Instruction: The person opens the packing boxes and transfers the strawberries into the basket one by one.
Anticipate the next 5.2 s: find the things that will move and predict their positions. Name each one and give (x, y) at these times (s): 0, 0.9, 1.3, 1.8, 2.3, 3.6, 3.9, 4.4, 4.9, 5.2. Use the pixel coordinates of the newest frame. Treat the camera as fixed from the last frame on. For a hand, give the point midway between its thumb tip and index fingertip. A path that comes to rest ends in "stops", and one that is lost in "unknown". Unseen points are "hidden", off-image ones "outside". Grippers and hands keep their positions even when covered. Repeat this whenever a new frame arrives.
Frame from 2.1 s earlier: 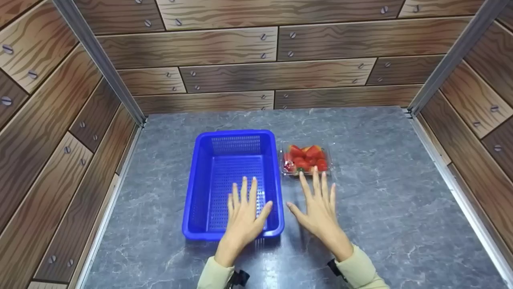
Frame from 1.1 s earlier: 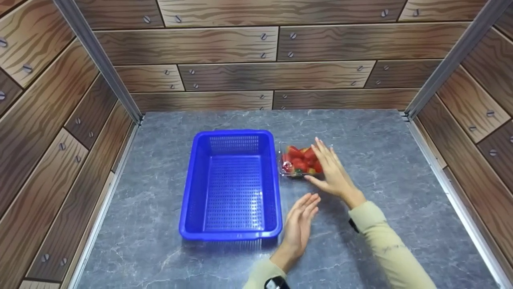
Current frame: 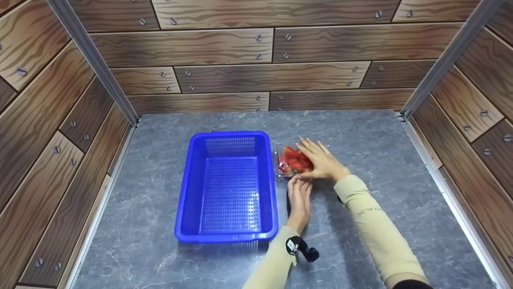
clear plastic clamshell box: (299, 162) (300, 163) (300, 163) (300, 165) (299, 166) (300, 169) (300, 170) (301, 176) stops
left hand: (305, 181) (306, 179) (304, 179) (307, 182) (307, 182) (310, 188) (310, 189) (310, 196) (310, 197) (314, 205)
right hand: (305, 164) (300, 164) (301, 166) (300, 167) (299, 167) (323, 136) (333, 141) (329, 155) (334, 162) (339, 167)

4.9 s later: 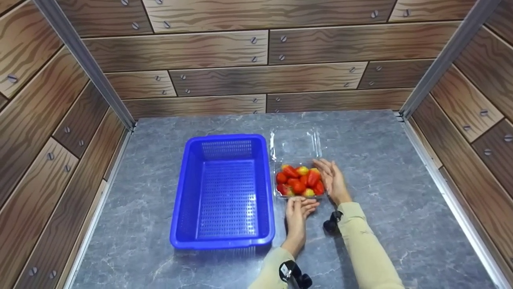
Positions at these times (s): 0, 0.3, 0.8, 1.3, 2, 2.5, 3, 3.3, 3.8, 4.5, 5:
long red strawberry with pale top: (290, 171) (290, 171) (290, 171) (290, 171) (290, 171) (290, 171) (282, 174) (283, 172) (282, 167) (280, 161) (264, 147)
left hand: (308, 201) (312, 209) (295, 239) (252, 273) (184, 204) (183, 194) (187, 192) stops
right hand: (332, 164) (337, 169) (339, 175) (345, 188) (321, 178) (301, 174) (297, 176) (296, 177) (297, 176) (296, 170) (283, 154)

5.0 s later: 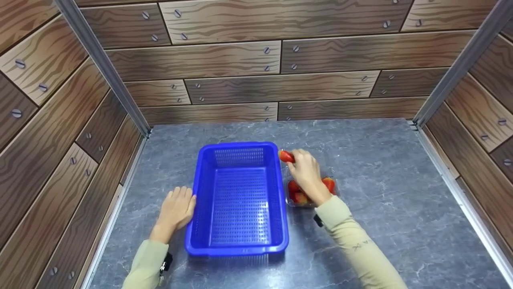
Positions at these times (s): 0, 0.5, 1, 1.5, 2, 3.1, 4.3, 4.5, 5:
long red strawberry with pale top: (286, 157) (255, 146) (234, 154) (232, 168) (230, 181) (229, 186) stops
right hand: (295, 162) (265, 151) (244, 159) (242, 172) (243, 184) (241, 187) (253, 166) (261, 158) (295, 155)

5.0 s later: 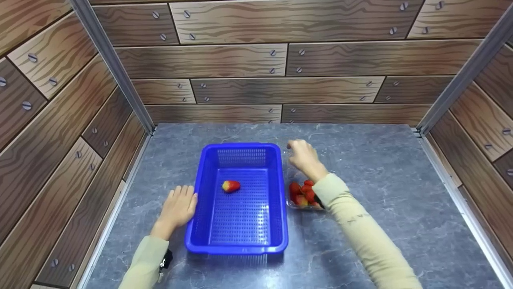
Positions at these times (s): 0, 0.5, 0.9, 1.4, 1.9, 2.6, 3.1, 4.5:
small round red strawberry: (311, 196) (311, 196) (311, 195) (311, 195) (309, 191) (299, 175) (274, 167) (246, 181)
right hand: (297, 157) (316, 179) (315, 195) (319, 198) (316, 194) (305, 181) (281, 172) (255, 184)

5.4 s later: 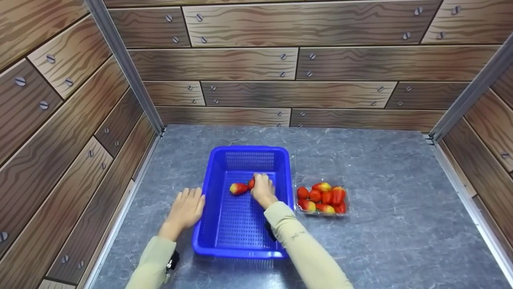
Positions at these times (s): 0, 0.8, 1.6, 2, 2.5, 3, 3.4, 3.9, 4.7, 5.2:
right hand: (262, 187) (253, 189) (252, 185) (253, 181) (261, 168) (286, 160) (316, 163) (338, 182) (339, 200) (342, 200)

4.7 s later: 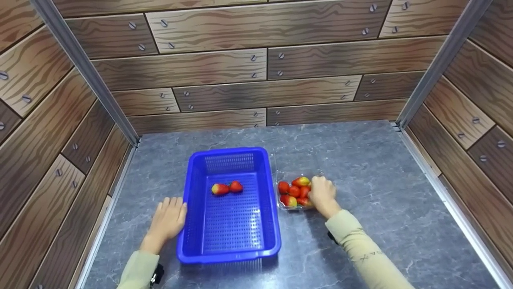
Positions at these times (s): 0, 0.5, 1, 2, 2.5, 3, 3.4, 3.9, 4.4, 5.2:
large red strawberry with yellow top: hidden (312, 186) (308, 172) (250, 169) (246, 178) (247, 183) (247, 187) stops
right hand: (319, 193) (322, 192) (316, 180) (259, 174) (259, 183) (258, 188) (257, 191) (258, 192) (258, 192) (257, 172)

